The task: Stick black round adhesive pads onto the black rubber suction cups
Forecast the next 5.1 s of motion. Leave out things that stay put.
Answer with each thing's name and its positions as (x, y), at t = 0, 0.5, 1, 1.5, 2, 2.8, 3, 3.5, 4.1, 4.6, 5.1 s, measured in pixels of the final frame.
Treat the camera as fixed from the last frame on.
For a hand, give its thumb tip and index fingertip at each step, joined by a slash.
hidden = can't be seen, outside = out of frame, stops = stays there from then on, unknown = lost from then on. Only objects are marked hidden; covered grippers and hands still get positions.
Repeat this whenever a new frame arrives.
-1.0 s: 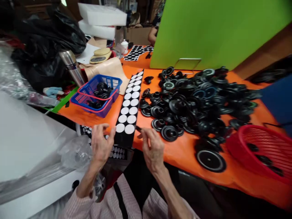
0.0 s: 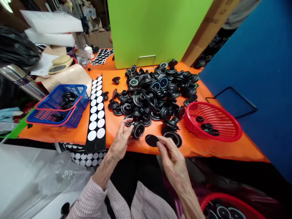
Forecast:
black suction cup with gray ring: (138, 130) (132, 135) (133, 138) (133, 139) (132, 139) (109, 127) (65, 97) (58, 109) stops
black suction cup with gray ring: (172, 139) (172, 139) (172, 139) (172, 139) (172, 139) (172, 139) (172, 139) (172, 139) (172, 139) (172, 139) (166, 135)
black round adhesive pad: (152, 141) (141, 140) (136, 138) (135, 139) (133, 139) (110, 127) (66, 97) (58, 109) stops
black round adhesive pad: (101, 133) (101, 133) (101, 133) (101, 133) (101, 133) (101, 133) (101, 133) (103, 133) (102, 133) (116, 149) (206, 159)
black round adhesive pad: (92, 136) (92, 136) (92, 136) (92, 136) (92, 136) (92, 136) (92, 136) (94, 135) (94, 133) (86, 143) (86, 143)
left hand: (135, 125)/(134, 122) (125, 132)/(131, 127) (127, 139)/(132, 131) (127, 140)/(132, 132) (130, 139)/(130, 131) (97, 122)/(101, 116) (45, 99)/(42, 91) (89, 148)/(92, 145) (88, 147)/(89, 148) (115, 147)/(114, 148) (173, 142)/(169, 127)
right hand: (158, 144)/(154, 141) (143, 137)/(143, 140) (139, 137)/(138, 140) (138, 138)/(137, 141) (136, 138)/(136, 142) (101, 125)/(106, 132) (65, 94)/(74, 97) (104, 148)/(101, 143) (97, 141)/(96, 143) (119, 156)/(118, 148) (216, 165)/(214, 163)

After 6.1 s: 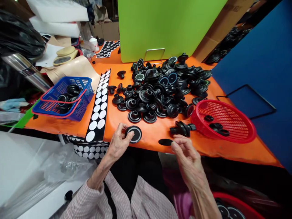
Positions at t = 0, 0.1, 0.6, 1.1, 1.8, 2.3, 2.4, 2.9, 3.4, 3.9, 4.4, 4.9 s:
black backing strip with white circles: (99, 105) (99, 105) (99, 105) (99, 105) (99, 105) (99, 105) (99, 105) (99, 105) (99, 105) (98, 106) (92, 106) (96, 108)
black suction cup with gray ring: (133, 134) (132, 134) (133, 135) (133, 137) (131, 137) (129, 137) (129, 137) (109, 129) hidden hidden hidden hidden
black round adhesive pad: (166, 142) (164, 138) (144, 140) (135, 137) (132, 138) (130, 137) (129, 138) (111, 129) hidden hidden hidden hidden
black round adhesive pad: (90, 136) (90, 136) (90, 136) (90, 136) (90, 136) (90, 136) (90, 136) (90, 136) (90, 136) (93, 139) (112, 138) (144, 132)
left hand: (133, 131)/(129, 130) (134, 131)/(128, 128) (134, 137)/(133, 129) (133, 141)/(134, 130) (131, 142)/(134, 130) (130, 137)/(130, 130) (129, 137)/(129, 130) (104, 125)/(109, 119) (83, 136)/(82, 137) (95, 137)/(96, 132) (88, 138)/(89, 145) (132, 120)/(127, 114)
right hand: (171, 141)/(172, 144) (171, 139)/(172, 141) (149, 138)/(150, 142) (141, 136)/(140, 139) (139, 137)/(137, 139) (137, 137)/(136, 140) (136, 138)/(135, 140) (109, 125)/(115, 130) (101, 131)/(101, 127) (100, 140)/(103, 135) (115, 141)/(111, 140) (146, 132)/(146, 135)

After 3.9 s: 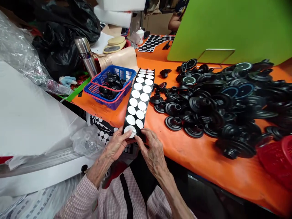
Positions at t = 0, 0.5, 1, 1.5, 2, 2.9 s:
black suction cup with gray ring: (174, 123) (174, 123) (174, 123) (173, 130) (172, 136) (172, 140)
black round adhesive pad: (130, 131) (152, 139) (197, 147) (195, 146) (190, 143) (178, 142)
left hand: (135, 131)/(134, 126) (129, 130)/(127, 136) (179, 127)/(172, 118) (178, 121)/(174, 123) (179, 139)/(178, 128) (178, 146)/(183, 132)
right hand: (137, 136)/(139, 131) (157, 143)/(151, 140) (205, 149)/(198, 151) (204, 151)/(198, 145) (199, 146)/(196, 149) (188, 143)/(183, 145)

